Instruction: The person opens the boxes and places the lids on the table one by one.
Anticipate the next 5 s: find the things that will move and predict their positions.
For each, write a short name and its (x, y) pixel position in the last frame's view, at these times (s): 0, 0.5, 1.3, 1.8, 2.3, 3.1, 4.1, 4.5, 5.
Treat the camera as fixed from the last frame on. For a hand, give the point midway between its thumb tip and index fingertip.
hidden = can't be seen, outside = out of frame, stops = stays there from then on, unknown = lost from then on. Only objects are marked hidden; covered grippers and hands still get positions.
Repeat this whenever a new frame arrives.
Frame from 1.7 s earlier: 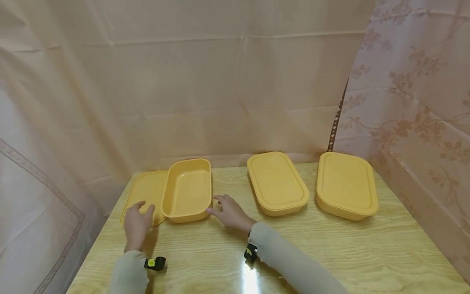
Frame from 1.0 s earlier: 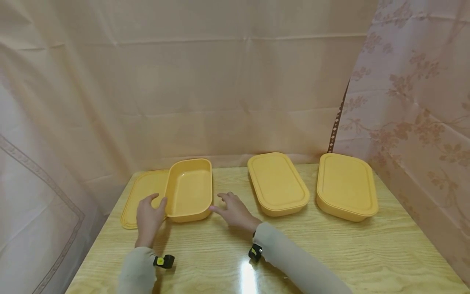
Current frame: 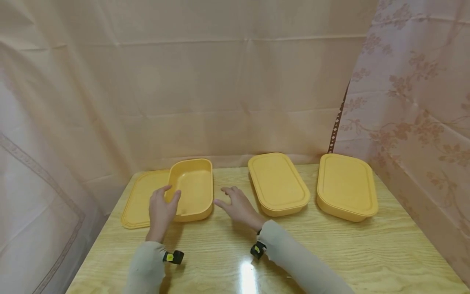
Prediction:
left hand: (176, 189) (184, 187) (197, 187) (207, 188) (214, 189) (225, 189) (236, 192) (240, 192) (248, 191)
right hand: (218, 194) (221, 191) (229, 187) (236, 185) (241, 183) (252, 181) (261, 184) (266, 185) (274, 186)

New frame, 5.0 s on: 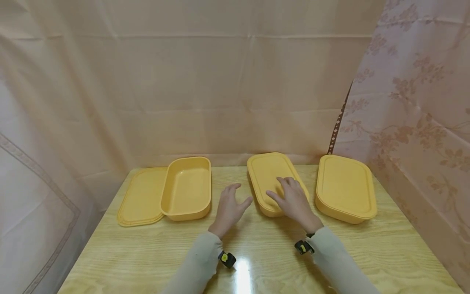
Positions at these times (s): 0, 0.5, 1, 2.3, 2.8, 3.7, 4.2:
left hand: (247, 191) (251, 193) (254, 194) (262, 197) stops
right hand: (273, 186) (277, 185) (282, 184) (293, 185) (297, 185) (301, 186) (302, 187)

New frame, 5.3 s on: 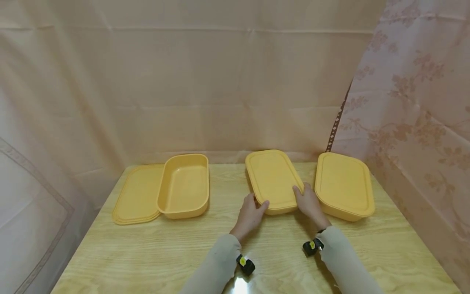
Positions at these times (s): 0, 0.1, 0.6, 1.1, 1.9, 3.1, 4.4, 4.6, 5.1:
yellow plastic lid: (275, 179) (275, 179) (276, 179) (276, 179) (281, 181) (291, 185) stops
yellow plastic box: (275, 188) (275, 188) (276, 188) (276, 188) (281, 189) (290, 194) stops
left hand: (263, 196) (263, 197) (263, 196) (263, 196) (268, 200) (274, 202) (270, 195) (272, 196) (282, 200)
right hand: (299, 185) (299, 185) (299, 185) (300, 187) (306, 191) (316, 196) stops

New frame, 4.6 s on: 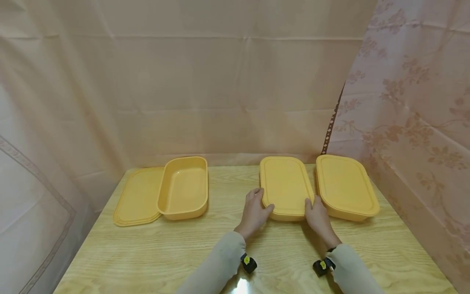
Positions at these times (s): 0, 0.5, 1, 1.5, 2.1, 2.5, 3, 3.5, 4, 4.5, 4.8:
left hand: (269, 196) (279, 200) (292, 207) (296, 211) stops

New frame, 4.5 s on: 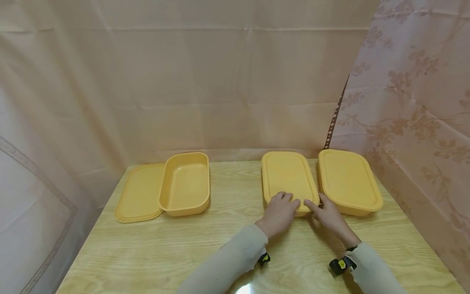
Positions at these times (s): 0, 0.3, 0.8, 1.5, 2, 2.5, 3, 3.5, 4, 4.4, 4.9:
right hand: (308, 197) (308, 199) (308, 204) stops

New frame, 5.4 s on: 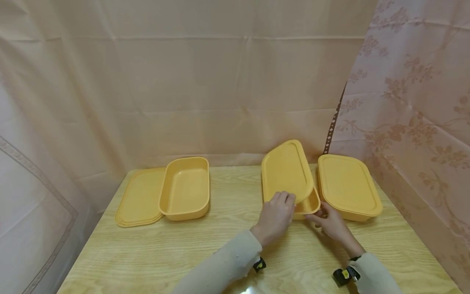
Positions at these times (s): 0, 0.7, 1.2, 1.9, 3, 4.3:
yellow plastic lid: (286, 174) (284, 170) (281, 167) (275, 164) (267, 164) (261, 170)
left hand: (295, 202) (291, 196) (288, 195) (280, 193) (270, 193) (265, 197)

